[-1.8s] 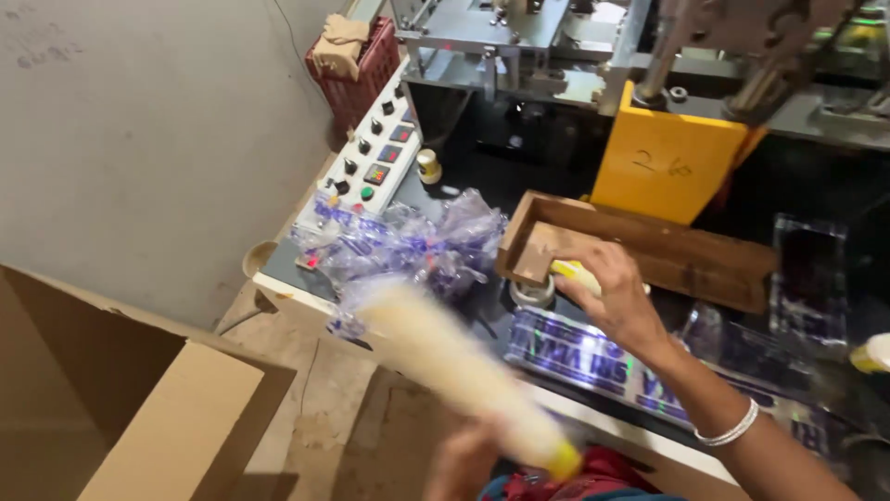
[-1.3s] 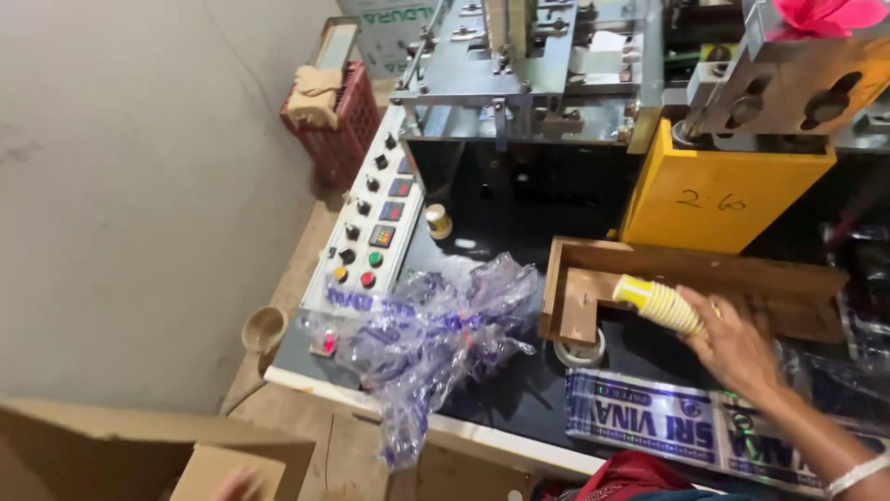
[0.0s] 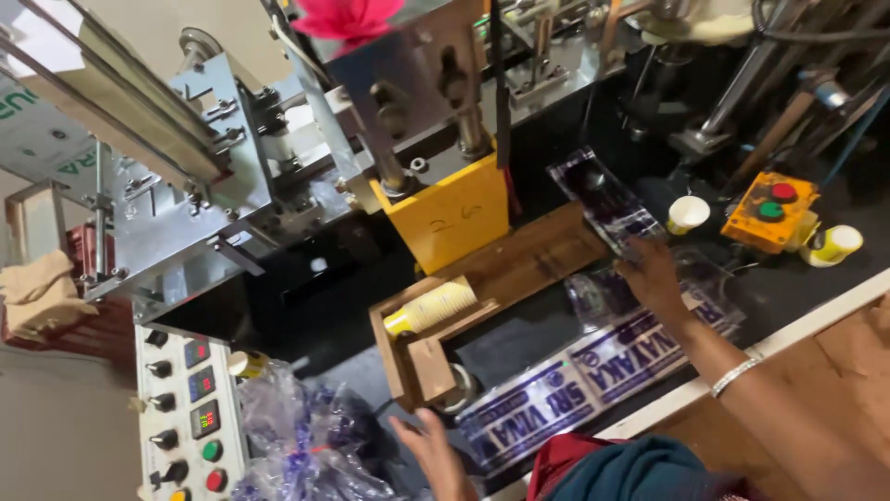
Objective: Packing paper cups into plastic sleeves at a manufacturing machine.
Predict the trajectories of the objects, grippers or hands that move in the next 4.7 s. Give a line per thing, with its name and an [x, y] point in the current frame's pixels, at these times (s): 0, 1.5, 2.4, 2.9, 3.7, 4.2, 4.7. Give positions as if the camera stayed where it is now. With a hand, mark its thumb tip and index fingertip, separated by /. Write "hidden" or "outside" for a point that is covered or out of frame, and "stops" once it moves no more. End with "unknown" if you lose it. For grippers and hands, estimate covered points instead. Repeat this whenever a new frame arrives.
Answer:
yellow paper cup: [687, 214] [580, 275] [594, 287] [579, 290] hidden hidden hidden
tied bundle of crumpled plastic sleeves: [299, 445] [299, 445] [299, 445] [299, 445] [299, 445] [299, 445] [329, 415]
left hand: [425, 413]/[393, 417] [587, 287]/[554, 244] [553, 278]/[579, 253] [571, 305]/[560, 280] [529, 354]/[528, 346] [530, 360]/[528, 353] [358, 421]/[321, 420]
right hand: [613, 264]/[625, 242] [607, 281]/[605, 271] [618, 311]/[609, 250] [598, 287]/[584, 290] [513, 268]/[518, 265] [616, 171]/[618, 171] [573, 331]/[572, 323]

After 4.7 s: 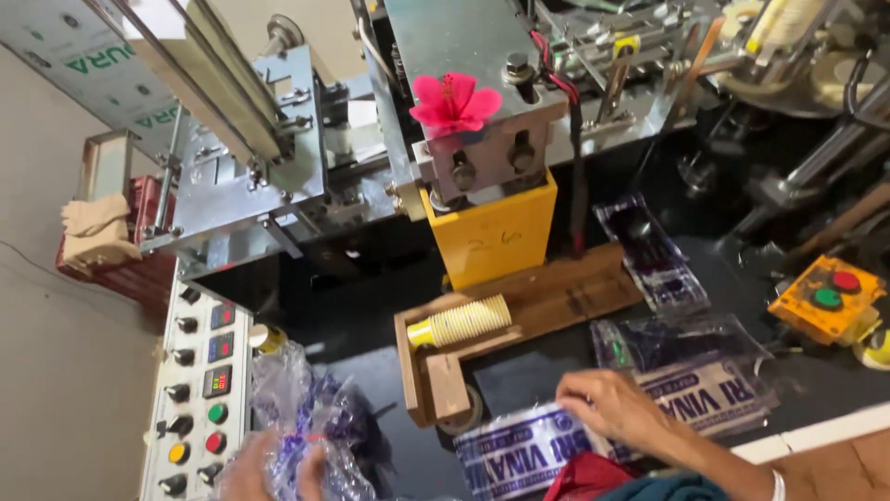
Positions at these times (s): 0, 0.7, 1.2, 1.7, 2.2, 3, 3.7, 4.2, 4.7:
clear plastic sleeve with blue print: [674, 344] [674, 344] [674, 344] [674, 344] [631, 350] [594, 405] [584, 412] [550, 423] [547, 431]
left hand: [329, 448]/[292, 440] [472, 435]/[474, 415] [467, 442]/[475, 421] [554, 428]/[557, 403] [610, 342]/[600, 330] [463, 440]/[468, 448] [479, 450]/[445, 442] [454, 461]/[428, 451] [383, 412]/[368, 406]
right hand: [564, 396]/[565, 387] [605, 300]/[616, 274] [615, 317]/[629, 284] [711, 323]/[732, 308] [636, 332]/[634, 302] [705, 353]/[698, 342] [691, 388]/[706, 356] [662, 391]/[671, 355] [653, 362]/[673, 330]

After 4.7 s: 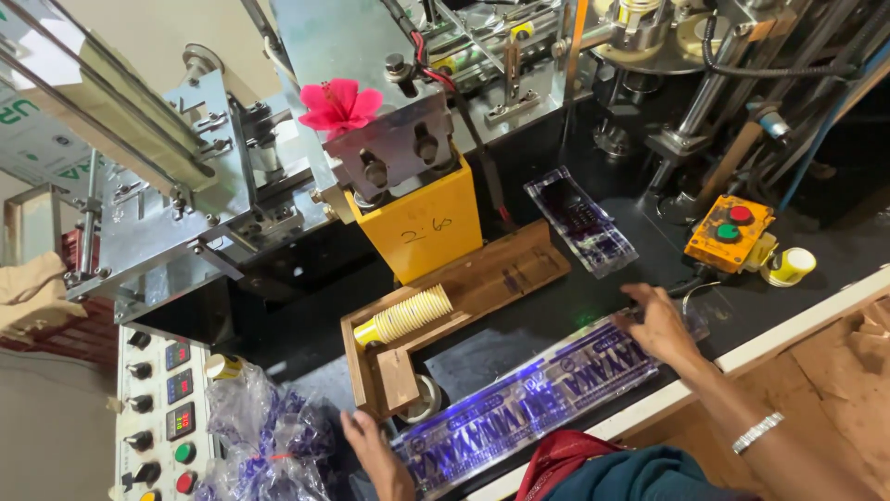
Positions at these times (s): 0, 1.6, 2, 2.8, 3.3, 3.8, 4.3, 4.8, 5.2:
clear plastic sleeve with blue print: [521, 404] [541, 400] stops
long stack of yellow paper cups: hidden hidden outside [503, 294] [528, 340] [544, 323] stops
yellow paper cup: hidden hidden hidden hidden hidden [463, 359] [475, 356] [492, 344] [414, 378]
few nested yellow paper cups: hidden hidden hidden hidden hidden [450, 370] [470, 377] [438, 404] [195, 489]
left hand: [362, 414]/[348, 412] [421, 373]/[405, 367] [465, 321]/[461, 303] [461, 349]/[449, 315] [485, 386]/[465, 351] [469, 385]/[450, 348] [477, 397]/[466, 341] [439, 401]/[438, 364] [223, 470]/[191, 468]
right hand: [613, 321]/[627, 288] outside [593, 71]/[604, 26] [567, 253]/[549, 252] [516, 371]/[498, 336] [506, 361]/[489, 326] [508, 358]/[500, 354] [506, 313]/[500, 328] [415, 393]/[410, 377]

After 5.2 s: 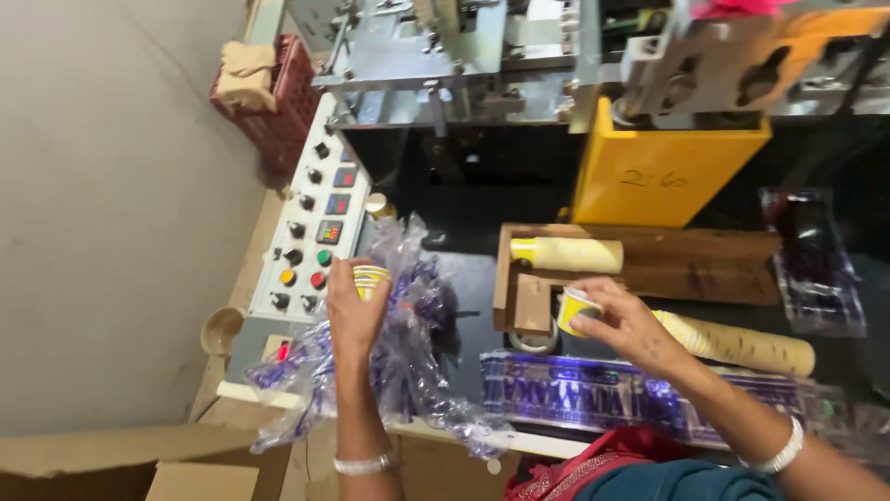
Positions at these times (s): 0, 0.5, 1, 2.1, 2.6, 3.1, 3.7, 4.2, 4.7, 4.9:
long stack of yellow paper cups: [730, 344] [730, 344] [730, 344] [730, 344] [697, 335] [722, 315] [689, 399] [680, 411] [678, 420] [685, 419]
yellow paper cup: [578, 312] [389, 196] [378, 197] [402, 188] stops
few nested yellow paper cups: [369, 283] [388, 326] [390, 325] [877, 342] hidden hidden hidden hidden hidden hidden
small stack of yellow paper cups: hidden hidden hidden hidden hidden hidden hidden [863, 302] [752, 347] [711, 381]
left hand: [393, 282]/[371, 265] [401, 320]/[385, 311] [403, 322]/[387, 309] [594, 347]/[584, 320] [614, 327]/[603, 306] [628, 311]/[618, 301] [699, 396]/[700, 357] [688, 407]/[694, 373] [684, 420]/[689, 384] [685, 421]/[688, 386]
right hand: [574, 325]/[573, 308] [390, 207]/[374, 183] [373, 201]/[366, 183] [836, 354]/[866, 351] [772, 360]/[764, 352] [812, 347]/[809, 337] [718, 410]/[697, 392] outside [737, 384]/[746, 319] [725, 397]/[735, 327]

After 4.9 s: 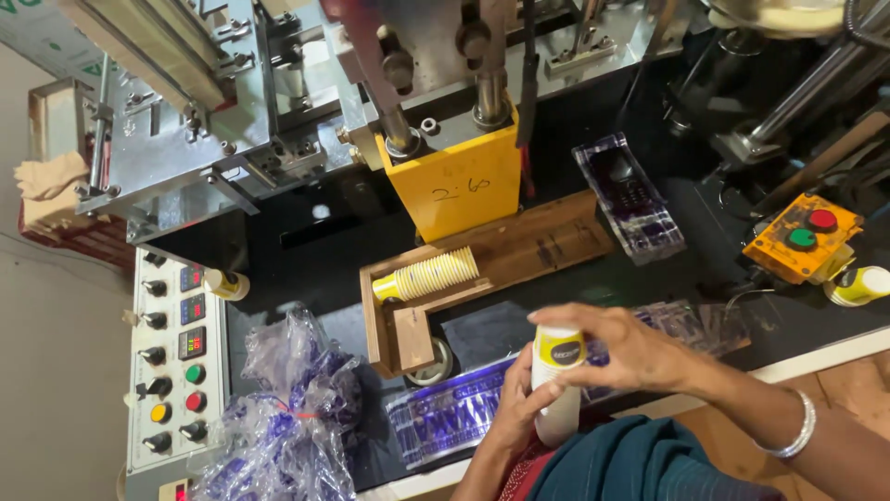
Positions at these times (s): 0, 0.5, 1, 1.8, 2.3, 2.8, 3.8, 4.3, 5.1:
long stack of yellow paper cups: [558, 385] [559, 393] [556, 392] [559, 394] [555, 397] [559, 393] [552, 394] [506, 348] [530, 332]
small stack of yellow paper cups: [560, 344] [566, 329] [585, 293] [578, 290] [581, 297] [570, 326] [555, 233] [497, 253] [505, 248]
left hand: [560, 386]/[559, 346] [563, 390]/[559, 347] [566, 391]/[561, 351] [570, 398]/[565, 362] [568, 396]/[562, 354] [573, 401]/[570, 368] [561, 398]/[552, 364] [518, 354]/[503, 320] [551, 357]/[521, 308]
right hand: [575, 353]/[560, 288] [571, 344]/[575, 269] [572, 330]/[584, 275] [563, 342]/[569, 279] [571, 348]/[581, 278] [572, 368]/[578, 297] [587, 275]/[548, 243] [525, 276]/[543, 229] [596, 259]/[589, 207]

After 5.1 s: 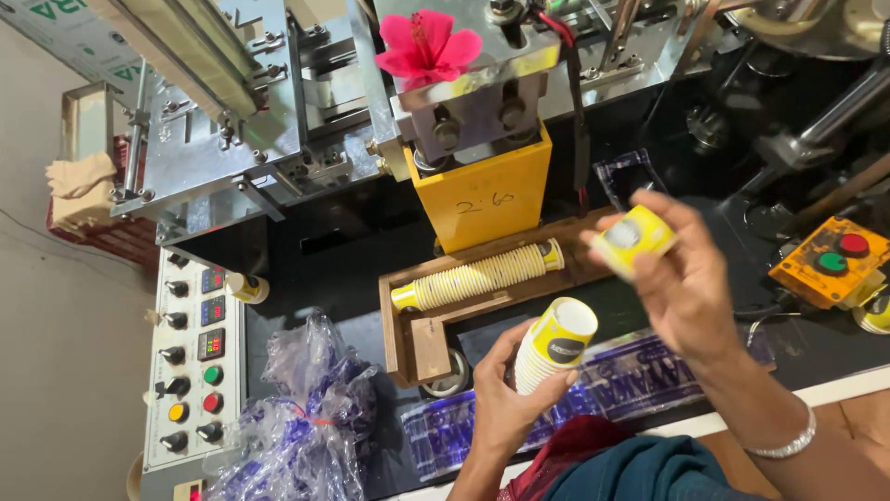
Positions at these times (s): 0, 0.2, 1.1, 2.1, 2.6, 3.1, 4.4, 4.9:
long stack of yellow paper cups: [552, 348] [545, 353] [539, 356] [537, 351] [497, 351] [500, 352] [531, 363] [529, 361]
yellow paper cup: [633, 241] [618, 272] [689, 234] [626, 310] [630, 299] [630, 299] [630, 299] hidden
yellow paper cup: hidden hidden [659, 258] [584, 310] [560, 327] [561, 327] hidden [569, 311]
few nested yellow paper cups: hidden hidden hidden hidden hidden hidden [570, 321] [616, 272]
left hand: [574, 375]/[544, 324] [567, 379]/[537, 330] [560, 376]/[527, 326] [546, 376]/[523, 326] [521, 365]/[485, 336] [523, 366]/[490, 333] [552, 382]/[507, 325] [556, 382]/[504, 334]
right hand: [625, 279]/[618, 226] [603, 317]/[595, 262] [714, 234]/[680, 214] [602, 320]/[619, 277] [559, 344]/[561, 309] [574, 352]/[563, 321] [561, 359]/[573, 277] [595, 307]/[627, 236]

